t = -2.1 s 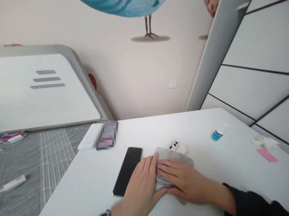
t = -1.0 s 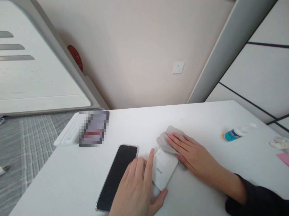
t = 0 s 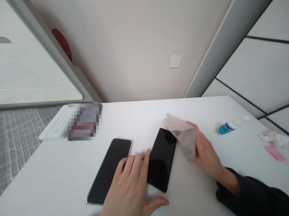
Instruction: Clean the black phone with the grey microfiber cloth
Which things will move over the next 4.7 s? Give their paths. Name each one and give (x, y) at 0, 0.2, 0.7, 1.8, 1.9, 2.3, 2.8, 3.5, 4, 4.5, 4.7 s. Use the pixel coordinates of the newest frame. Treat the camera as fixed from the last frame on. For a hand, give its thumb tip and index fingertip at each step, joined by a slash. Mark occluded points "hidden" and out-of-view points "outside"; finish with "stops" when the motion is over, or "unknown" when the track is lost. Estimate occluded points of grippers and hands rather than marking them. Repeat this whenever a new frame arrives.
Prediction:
grey microfiber cloth: (183, 133) (161, 146) (161, 173) (157, 145) (167, 133) (166, 135) (162, 137) (166, 139) (164, 139) (167, 130) (168, 130)
black phone with white back: (162, 159) (163, 164) (164, 151) (162, 153) (162, 153) (161, 153) (160, 155) (160, 156) (160, 156) (161, 154) (161, 154)
left hand: (164, 201)/(150, 154) (171, 194)/(149, 157) (158, 179)/(146, 158) (155, 178)/(143, 157) (157, 179)/(144, 156) (156, 177)/(144, 149) (156, 178)/(143, 140) (154, 178)/(146, 143) (153, 177)/(146, 144) stops
right hand: (192, 138)/(181, 124) (164, 206)/(152, 153) (168, 214)/(150, 163) (164, 188)/(153, 151) (162, 179)/(157, 141) (164, 175)/(161, 137) (163, 179)/(159, 140) (172, 150)/(172, 153) (170, 164)/(166, 159) (172, 148)/(167, 140) (174, 142)/(171, 140)

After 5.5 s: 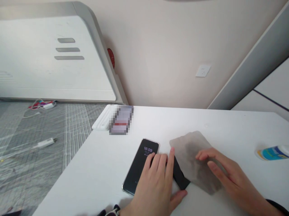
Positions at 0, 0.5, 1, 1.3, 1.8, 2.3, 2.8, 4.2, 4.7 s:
grey microfiber cloth: (195, 160) (195, 153) (191, 163) (198, 148) (187, 169) (187, 159) (188, 165) (189, 158) (190, 158)
black phone with white back: (186, 170) (187, 168) (189, 166) (189, 161) (188, 161) (190, 160) (190, 161) (181, 168) (181, 168)
left hand: (186, 191)/(174, 150) (183, 191)/(173, 150) (178, 187)/(173, 149) (179, 185)/(173, 148) (180, 188)/(172, 148) (179, 187)/(171, 148) (182, 191)/(172, 148) (111, 140)/(120, 134) (110, 130)/(115, 122)
right hand: (207, 161)/(200, 160) (193, 180)/(189, 151) (192, 201)/(182, 158) (193, 177)/(190, 145) (192, 211)/(178, 165) (189, 192)/(180, 157) (190, 196)/(182, 159) (191, 177)/(185, 151) (191, 177)/(184, 151)

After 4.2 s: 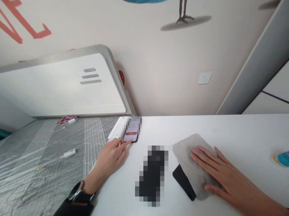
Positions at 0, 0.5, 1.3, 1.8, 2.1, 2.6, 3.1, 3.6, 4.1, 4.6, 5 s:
grey microfiber cloth: (198, 164) (198, 165) (198, 165) (198, 165) (198, 165) (198, 165) (197, 165) (197, 165) (197, 164) (194, 174) (192, 178)
black phone with white back: (191, 173) (191, 173) (191, 173) (191, 173) (191, 173) (191, 173) (191, 173) (191, 173) (191, 173) (196, 168) (195, 168)
left hand: (124, 148)/(131, 142) (124, 139)/(127, 132) (121, 137)/(122, 136) (120, 137)/(119, 135) (122, 138)/(121, 136) (124, 144)/(124, 141) (128, 146)/(129, 143) (127, 139)/(128, 130) (162, 169)/(161, 155) (186, 192)/(184, 155) (194, 196)/(183, 154)
right hand: (202, 185)/(192, 157) (202, 185)/(192, 157) (203, 185)/(193, 158) (204, 186)/(195, 160) (205, 185)/(195, 159) (204, 186)/(195, 158) (204, 185)/(194, 158) (203, 185)/(193, 158) (202, 186)/(191, 158) outside/(184, 170) outside/(183, 172)

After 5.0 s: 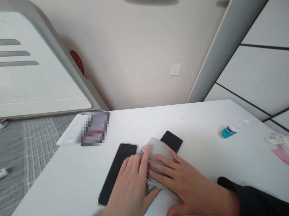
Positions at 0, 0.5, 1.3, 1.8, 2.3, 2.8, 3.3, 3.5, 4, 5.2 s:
grey microfiber cloth: (160, 168) (171, 145) (171, 144) (159, 159) (163, 157) (165, 157) (160, 161) (166, 157) (162, 165) (167, 144)
left hand: (163, 184)/(151, 147) (160, 183)/(149, 146) (160, 181)/(149, 146) (158, 183)/(149, 146) (154, 180)/(148, 146) (155, 181)/(148, 146) (155, 181)/(149, 146) (158, 180)/(149, 146) (153, 181)/(149, 145) (158, 180)/(149, 145)
right hand: (171, 213)/(152, 165) (168, 182)/(162, 144) (170, 172)/(164, 141) (169, 213)/(154, 161) (168, 193)/(157, 153) (167, 205)/(155, 153) (171, 203)/(156, 159) (170, 203)/(157, 154) (171, 213)/(153, 165) (165, 178)/(158, 145)

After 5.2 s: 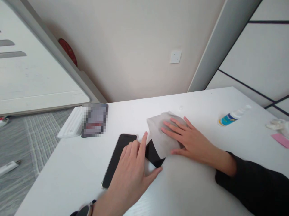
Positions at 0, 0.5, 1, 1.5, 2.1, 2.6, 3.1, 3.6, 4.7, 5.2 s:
grey microfiber cloth: (166, 133) (161, 152) (160, 143) (167, 136) (164, 135) (159, 157) (169, 133) (171, 127) (132, 153) (178, 139)
black phone with white back: (161, 145) (164, 145) (162, 145) (161, 146) (161, 145) (164, 143) (161, 144) (162, 144) (131, 165) (131, 165)
right hand: (164, 165)/(157, 135) (169, 193)/(153, 148) (165, 173)/(155, 141) (166, 170)/(158, 136) (163, 167)/(156, 135) (169, 193)/(154, 147) (166, 173)/(158, 135) (172, 137)/(166, 123) (143, 153)/(137, 147) (180, 118)/(179, 111)

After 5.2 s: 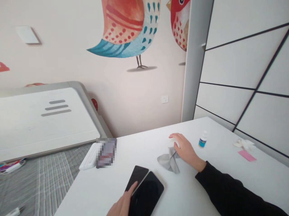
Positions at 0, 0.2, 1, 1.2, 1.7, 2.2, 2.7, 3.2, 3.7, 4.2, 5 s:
grey microfiber cloth: (170, 161) (170, 160) (166, 153) stops
pink-edged phone with black screen: hidden hidden (150, 186) (150, 191) (151, 196) (148, 177) (149, 179) (154, 185) (144, 179) (124, 170) (156, 198)
clear phone case: hidden hidden (149, 185) (150, 189) (151, 194) (147, 176) (149, 178) (154, 182) (153, 180) (154, 153) (159, 143)
right hand: (169, 144)/(168, 138) (166, 153)/(165, 149) (164, 170)/(155, 168) (164, 175)/(156, 175) (162, 178)/(158, 179) (164, 178)/(153, 164) (161, 181)/(154, 168) (166, 187)/(157, 173) (163, 184)/(155, 172) (167, 155)/(163, 148) (180, 156)/(167, 152)

